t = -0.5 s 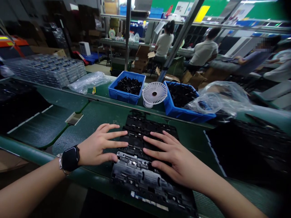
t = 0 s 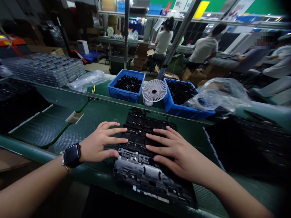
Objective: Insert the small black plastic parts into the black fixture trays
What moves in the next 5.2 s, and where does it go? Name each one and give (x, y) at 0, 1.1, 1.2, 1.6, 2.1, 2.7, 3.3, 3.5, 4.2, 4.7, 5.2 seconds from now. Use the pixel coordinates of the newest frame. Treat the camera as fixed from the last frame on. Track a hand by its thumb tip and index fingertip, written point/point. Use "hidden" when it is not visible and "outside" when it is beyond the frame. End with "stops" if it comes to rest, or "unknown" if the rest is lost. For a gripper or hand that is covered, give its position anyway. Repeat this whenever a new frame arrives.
bunch of small black plastic parts: (139, 111) (139, 111) (139, 111) (139, 111) (142, 113) (142, 112) (141, 110) (140, 109) (133, 105) (140, 107) (144, 106)
left hand: (121, 157)/(129, 141) (116, 201)/(126, 174) (122, 193)/(130, 163) (119, 116)/(118, 105) (134, 120)/(135, 107) (143, 122)/(142, 104) (141, 115)/(140, 108) (139, 113)/(140, 110) (135, 100)/(134, 101) (143, 103)/(140, 110) (146, 106)/(142, 111)
right hand: (156, 158)/(146, 148) (160, 202)/(143, 181) (163, 202)/(147, 176) (171, 118)/(177, 107) (147, 121)/(148, 105) (141, 117)/(143, 109) (141, 113)/(138, 108) (142, 111)/(141, 108) (142, 112)/(141, 110) (141, 107)/(141, 106) (142, 110)/(143, 107)

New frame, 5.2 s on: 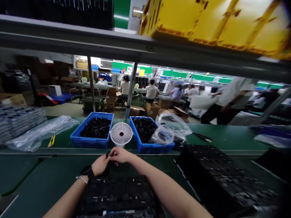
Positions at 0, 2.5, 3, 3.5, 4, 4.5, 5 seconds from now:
bunch of small black plastic parts: (110, 157) outside outside outside stops
left hand: (113, 155)/(109, 162) (30, 162)/(30, 155) outside (15, 181)/(18, 173) outside outside outside

